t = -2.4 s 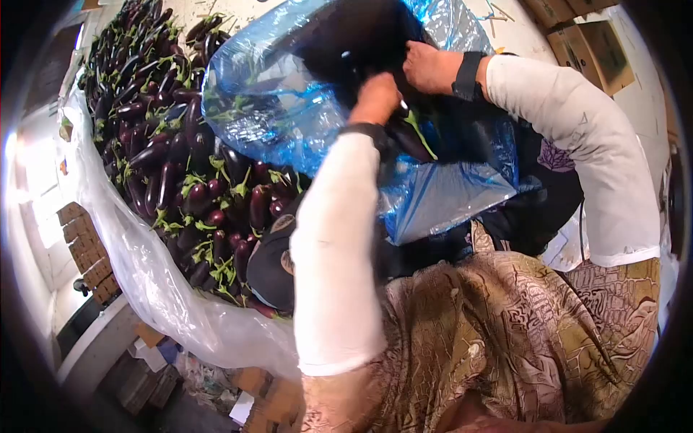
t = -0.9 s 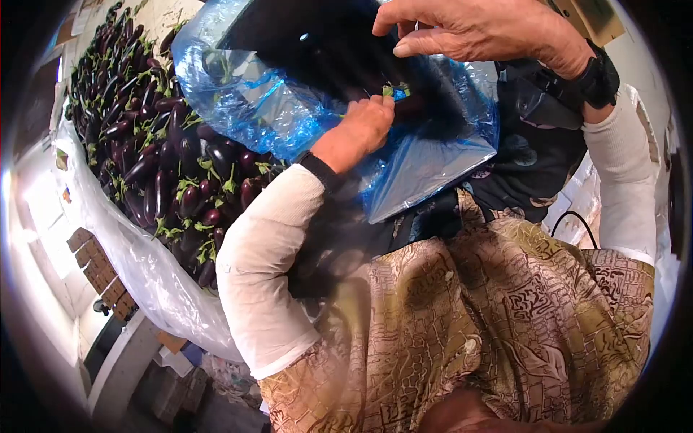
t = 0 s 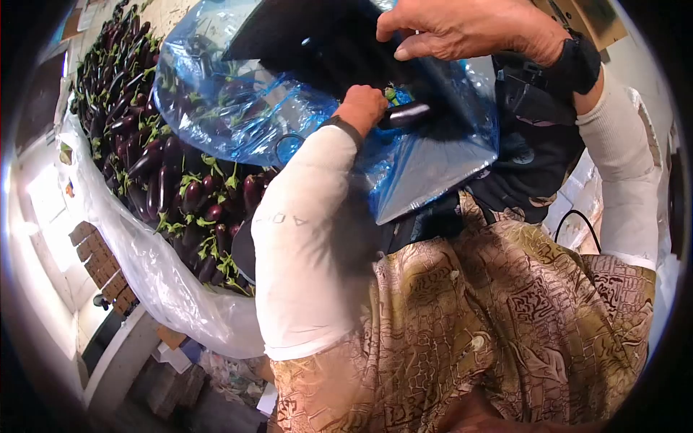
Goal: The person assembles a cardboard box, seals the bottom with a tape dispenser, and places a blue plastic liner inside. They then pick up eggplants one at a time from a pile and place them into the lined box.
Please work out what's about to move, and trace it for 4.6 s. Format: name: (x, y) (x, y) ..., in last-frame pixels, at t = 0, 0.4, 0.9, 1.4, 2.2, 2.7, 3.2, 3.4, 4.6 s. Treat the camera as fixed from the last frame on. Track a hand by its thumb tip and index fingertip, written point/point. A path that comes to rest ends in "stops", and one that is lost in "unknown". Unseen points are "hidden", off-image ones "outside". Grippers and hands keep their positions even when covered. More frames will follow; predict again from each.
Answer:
blue plastic liner: (298, 114) (298, 114) (293, 139) (321, 121) (289, 101) (306, 101) stops
dark eggplant with long stem: (403, 113) (394, 114) (396, 111) (402, 115) (400, 123) (399, 129) stops
glossy purple eggplant: hidden hidden hidden hidden hidden hidden hidden (188, 222) (424, 119)
left hand: (378, 107)/(376, 108) (359, 98)/(358, 88) (259, 141)/(260, 104) (320, 125)/(317, 90) (317, 132)/(303, 85) (193, 188)/(182, 192) (200, 192)/(188, 194) (190, 214)/(179, 220) (223, 278)/(228, 256)
right hand: (406, 53)/(406, 39) (392, 60)/(395, 46) (378, 94)/(375, 89) (361, 117)/(365, 114) (372, 116)/(368, 102) (376, 124)/(371, 113) (348, 110)/(342, 97) (335, 127)/(327, 116) (357, 97)/(384, 87)

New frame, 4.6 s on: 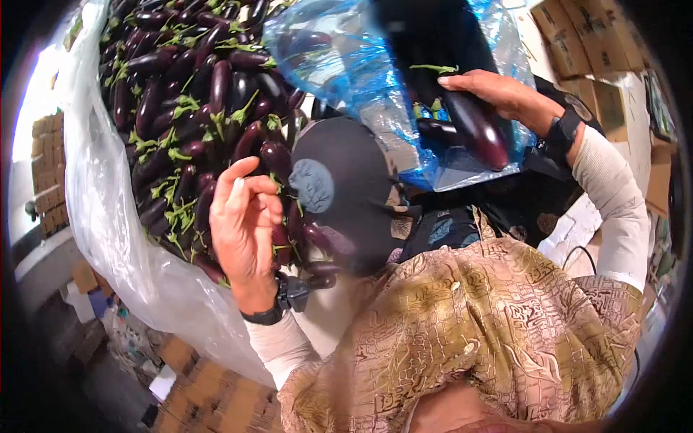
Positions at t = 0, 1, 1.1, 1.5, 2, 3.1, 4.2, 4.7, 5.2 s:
glossy purple eggplant: (476, 124) (450, 125) hidden hidden hidden hidden hidden hidden (421, 111)
long dark purple eggplant: hidden hidden hidden (219, 149) (217, 133) (438, 106) (452, 107) (441, 108) (441, 108)
curved black eggplant: (317, 103) (317, 103) (317, 103) (317, 103) (317, 103) (317, 103) (317, 103) (312, 99) (310, 84)
left hand: (234, 182)/(249, 161) (248, 178)/(238, 173) (243, 157)/(225, 150) (220, 125)/(206, 122) (144, 140)/(162, 125) (271, 169)/(274, 164) (333, 131)/(310, 121) (317, 116)/(321, 120) (289, 113)/(258, 59)
right hand: (444, 83)/(450, 91) (428, 119)/(429, 103) (431, 120)/(431, 104) (427, 101)/(423, 88) (386, 84)/(384, 72) (434, 98)/(446, 91) (442, 113)/(454, 103) (461, 53)/(463, 45) (441, 32)/(419, 46)

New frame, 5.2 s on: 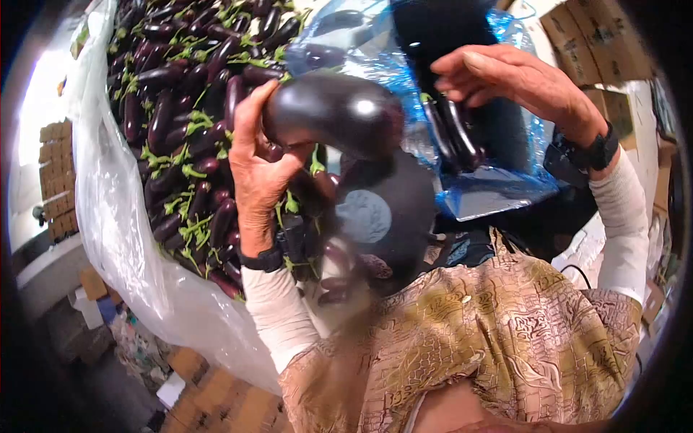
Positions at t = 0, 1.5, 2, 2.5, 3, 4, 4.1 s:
curved black eggplant: (334, 111) (483, 120) (490, 124) (488, 125) (490, 123) hidden hidden
thick dark eggplant: (363, 135) (363, 135) hidden hidden hidden (403, 105) (405, 98)
left hand: (313, 141)/(278, 84) (356, 139)/(354, 124) unknown
right hand: (471, 60)/(444, 71) (473, 97)/(467, 50) (472, 110)/(469, 79) (474, 105)/(474, 79) (464, 97)/(477, 73) (472, 72)/(456, 75) (466, 97)/(451, 94)

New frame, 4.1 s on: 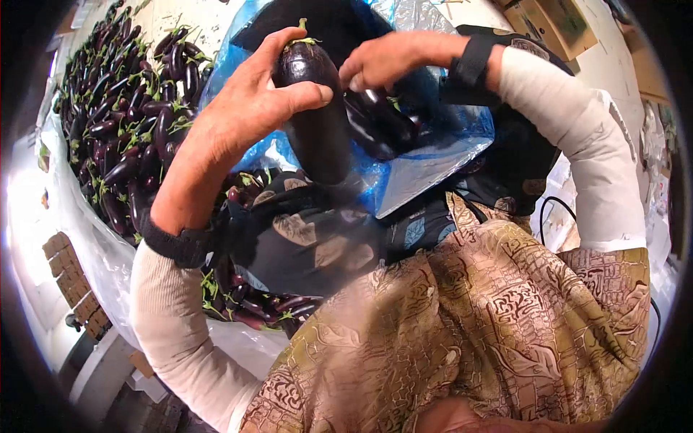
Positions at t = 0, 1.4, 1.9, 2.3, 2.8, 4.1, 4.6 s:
thick dark eggplant: (314, 108) (383, 120) (389, 131) (381, 113) (388, 117) hidden hidden
large dark purple eggplant: hidden hidden hidden hidden hidden (267, 216) (226, 244)
left hand: (326, 94)/(304, 41) (371, 91)/(352, 85) (397, 127)/(385, 91) (313, 92)/(307, 61) (265, 182)/(263, 166) (282, 230)/(276, 225) (217, 297)/(250, 279)
right hand: (354, 90)/(344, 91) (407, 97)/(406, 87) (411, 109)/(409, 100) (399, 113)/(388, 96) (363, 104)/(357, 84) (350, 94)/(339, 70) (299, 186)/(288, 164)

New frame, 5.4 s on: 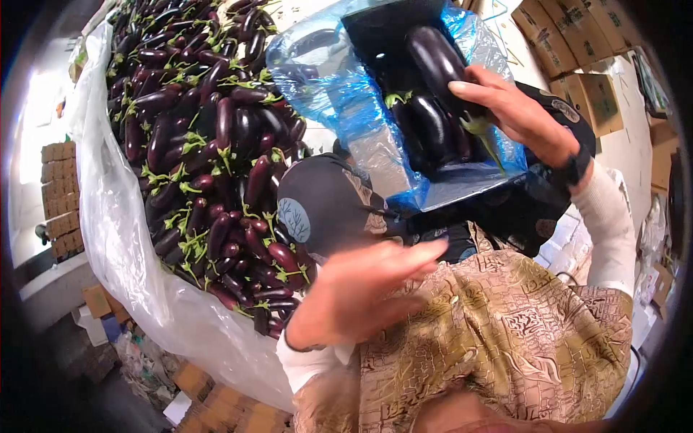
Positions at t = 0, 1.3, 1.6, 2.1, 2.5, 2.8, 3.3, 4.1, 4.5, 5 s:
large dark purple eggplant: (444, 70) (435, 114) (432, 108) (425, 101) (419, 103) (407, 103) (401, 97) stops
plump black eggplant: (245, 130) (245, 130) (245, 130) (245, 130) (248, 127) (202, 146) (253, 78) (428, 80) (432, 85) (431, 87)
left hand: (414, 298)/(422, 229) (277, 208)/(275, 202) (259, 210)/(246, 207) (255, 147)/(232, 138) (256, 141)/(234, 134) (184, 165)/(199, 143) (202, 86)/(242, 54) (312, 128)/(315, 115) (315, 156)/(314, 145) (336, 180)/(338, 171)
right hand: (457, 78)/(447, 83) (406, 116)/(406, 81) (405, 113)/(412, 86) (409, 117)/(415, 89) (405, 110)/(410, 82) (396, 105)/(394, 81) (345, 72)/(337, 47) (413, 73)/(429, 73) (417, 66)/(436, 64) (414, 87)/(435, 73)

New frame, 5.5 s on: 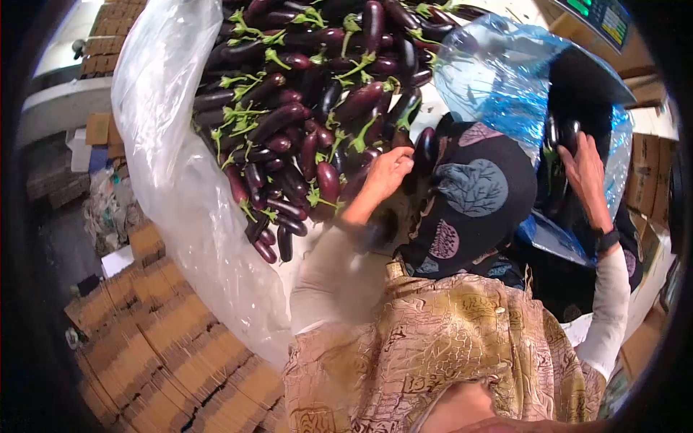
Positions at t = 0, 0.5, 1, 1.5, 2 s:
reddish purple eggplant: (277, 121) (276, 113) (307, 97) (655, 230) (631, 226)
left hand: (408, 161)/(409, 150) (285, 125)/(272, 107) (305, 117)/(289, 100) (585, 176)/(647, 171) (617, 213)/(609, 160)
right hand: (564, 146)/(576, 142) (540, 167)/(542, 167) (548, 163)/(551, 164) (639, 183)/(598, 177) (629, 214)/(607, 181)

